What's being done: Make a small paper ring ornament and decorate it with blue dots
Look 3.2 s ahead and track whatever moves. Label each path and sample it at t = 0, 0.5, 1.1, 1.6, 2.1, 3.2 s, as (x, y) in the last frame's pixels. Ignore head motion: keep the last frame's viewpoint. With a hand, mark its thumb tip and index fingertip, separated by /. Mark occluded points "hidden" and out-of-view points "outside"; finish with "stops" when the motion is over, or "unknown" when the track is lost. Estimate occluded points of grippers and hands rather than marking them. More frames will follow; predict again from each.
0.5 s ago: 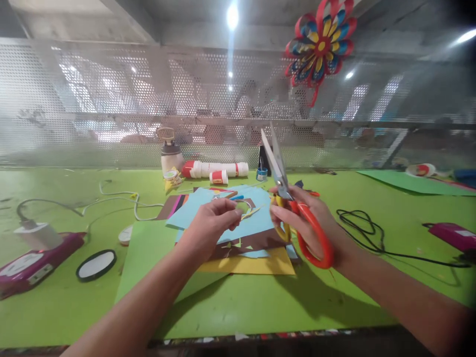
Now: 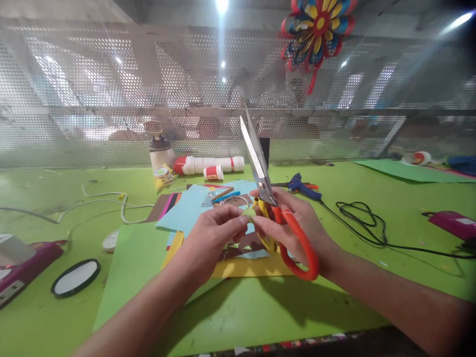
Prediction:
scissors with red and yellow handles: (269, 198) (270, 206) (256, 227) stops
small light green paper circle: (249, 213) (236, 202) (217, 190) stops
left hand: (254, 217)/(245, 225) (240, 201)/(235, 211) (220, 189)/(216, 198) (222, 187)/(221, 197) (222, 189)/(219, 197) (218, 189)/(216, 199)
right hand: (251, 219)/(253, 201) (256, 221)/(252, 207) (254, 238)/(238, 233) (252, 241)/(237, 236) (252, 242)/(239, 235) (251, 243)/(241, 239)

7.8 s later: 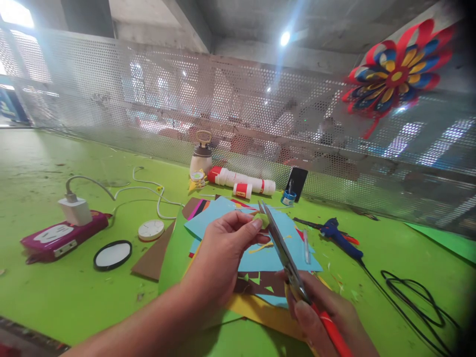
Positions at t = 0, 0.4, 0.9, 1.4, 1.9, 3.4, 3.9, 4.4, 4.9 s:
scissors with red and yellow handles: (295, 282) (296, 282) (297, 282) (303, 262) (315, 260) (369, 350) stops
small light green paper circle: (262, 221) (262, 222) (262, 221) (261, 218) (257, 217) (291, 250) stops
left hand: (267, 220)/(260, 229) (267, 220)/(261, 229) (268, 220)/(262, 229) (267, 218)/(262, 225) (267, 220)/(255, 213) (278, 249)/(276, 243) (292, 263)/(287, 244) (294, 260)/(288, 247) (292, 252)/(282, 259)
right hand: (294, 297)/(272, 280) (291, 295)/(272, 281) (291, 294)/(274, 283) (289, 265)/(285, 259) (309, 265)/(307, 252) (297, 252)/(299, 263) (298, 253)/(295, 261) (301, 255)/(297, 262) (303, 254)/(297, 263)

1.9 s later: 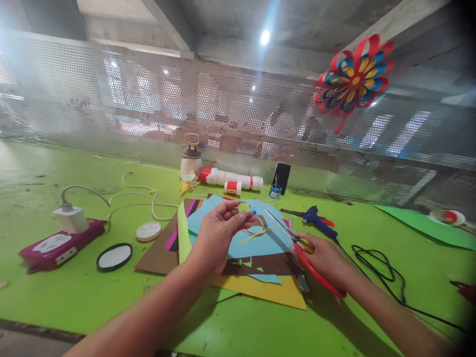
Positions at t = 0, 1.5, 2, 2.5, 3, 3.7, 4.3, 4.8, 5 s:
scissors with red and yellow handles: (297, 242) (326, 292) stops
small light green paper circle: (245, 209) (274, 234) (273, 234) (274, 234) (274, 234) (275, 235) (274, 234) (263, 225) (260, 222)
left hand: (253, 210)/(243, 206) (264, 234)/(262, 230) (275, 243)/(271, 229) (276, 240)/(272, 232) (273, 234)/(267, 241) (274, 235)/(270, 243) (277, 235)/(269, 241) (264, 223)/(261, 231) (263, 219)/(259, 226)
right hand: (292, 247)/(292, 237) (279, 234)/(281, 243) (279, 235)/(277, 241) (281, 236)/(279, 242) (283, 235)/(279, 242) (280, 241)/(280, 248) (277, 241)/(274, 247) (280, 232)/(274, 240) (288, 243)/(286, 250)

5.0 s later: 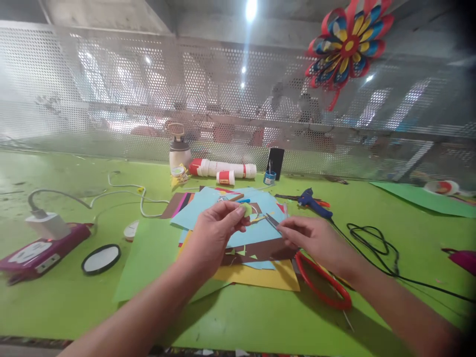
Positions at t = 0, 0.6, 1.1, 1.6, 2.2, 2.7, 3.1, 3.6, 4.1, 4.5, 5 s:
scissors with red and yellow handles: (297, 252) (301, 249) (318, 246) (285, 243) (286, 247) (286, 248) stops
small light green paper circle: (247, 210) (239, 203) (242, 206) (244, 209) (247, 212) stops
left hand: (249, 207)/(246, 215) (239, 201)/(240, 209) (242, 200)/(241, 210) (247, 205)/(243, 213) (249, 209)/(245, 216) stops
right hand: (279, 228)/(279, 236) (327, 272)/(304, 241) (317, 262)/(304, 233) (286, 259)/(271, 249) (289, 267)/(266, 247) (294, 269)/(265, 251) (295, 274)/(268, 254) stops

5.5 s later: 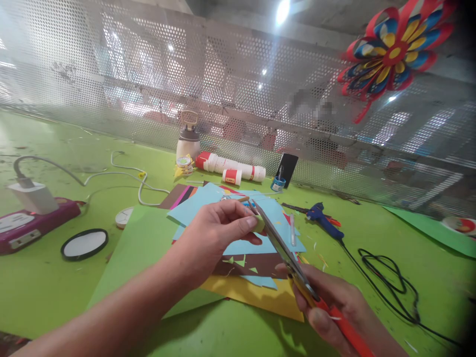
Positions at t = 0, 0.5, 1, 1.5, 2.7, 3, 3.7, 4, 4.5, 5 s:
scissors with red and yellow handles: (299, 276) (299, 276) (299, 276) (300, 276) (300, 249) (302, 249) (311, 286) stops
small light green paper circle: (259, 224) (259, 224) (259, 224) (259, 225) (253, 212) (254, 211) (265, 222) (270, 229) (273, 232) (275, 242)
left hand: (264, 218)/(256, 228) (265, 218)/(254, 227) (264, 219)/(254, 228) (263, 219)/(253, 229) (255, 214)/(253, 203) (256, 212)/(254, 204) (263, 225)/(262, 216) (270, 234)/(269, 228) (267, 248)/(270, 224) (274, 252)/(279, 240)
right hand: (308, 309)/(274, 273) (306, 308)/(275, 274) (309, 308)/(275, 273) (305, 306)/(276, 276) (291, 257)/(290, 250) (295, 256)/(298, 247) (295, 239)/(283, 232) (273, 235)/(278, 243) (279, 238)/(281, 243) (281, 246)/(281, 249)

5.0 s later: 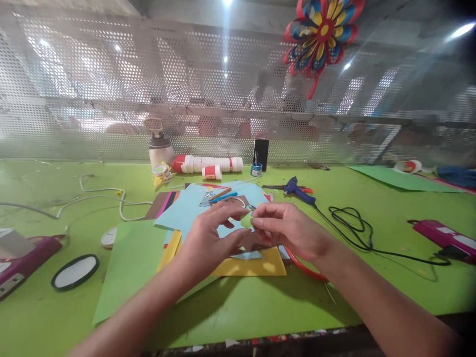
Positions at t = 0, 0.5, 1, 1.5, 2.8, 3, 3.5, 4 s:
left hand: (248, 228)/(252, 217) (248, 229)/(251, 211) (221, 204)/(224, 197) (217, 202)/(218, 199) (200, 289)/(199, 287) (223, 251)/(224, 250) (230, 229)/(237, 229) (231, 258)/(236, 263)
right hand: (250, 221)/(254, 224) (252, 218)/(256, 224) (247, 216)/(255, 221) (244, 214)/(242, 210) unknown

